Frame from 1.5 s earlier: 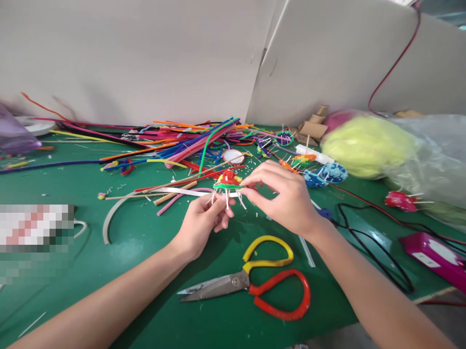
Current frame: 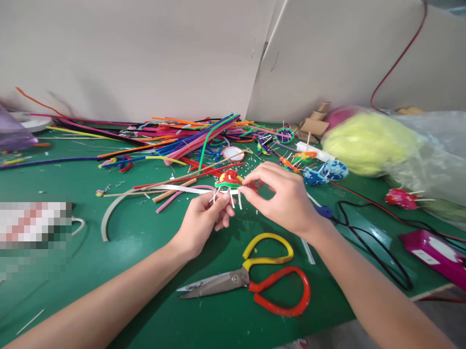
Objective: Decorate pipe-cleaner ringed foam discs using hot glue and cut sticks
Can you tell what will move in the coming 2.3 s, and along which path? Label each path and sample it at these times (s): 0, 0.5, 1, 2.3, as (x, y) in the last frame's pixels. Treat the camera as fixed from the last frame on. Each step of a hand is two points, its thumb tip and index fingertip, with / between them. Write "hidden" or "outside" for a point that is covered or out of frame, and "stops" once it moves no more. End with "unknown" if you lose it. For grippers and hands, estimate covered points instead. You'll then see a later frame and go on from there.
blue hot glue gun: (305, 207) (305, 207) (296, 202) (315, 218)
short white cut stick: (240, 200) (244, 195) (251, 199) (253, 201)
right hand: (245, 186)/(246, 190) (281, 162)/(270, 160) (302, 211)/(295, 200) (330, 246)/(300, 232)

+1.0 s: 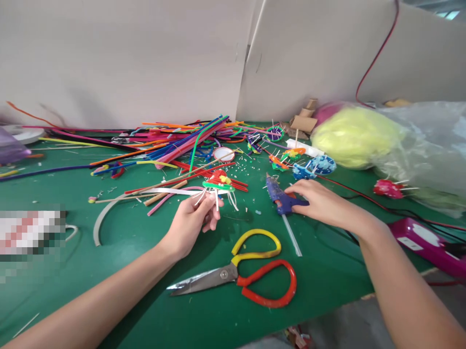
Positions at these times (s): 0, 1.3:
blue hot glue gun: (282, 199) (290, 214)
right hand: (288, 207)/(282, 197) (301, 238)/(279, 227)

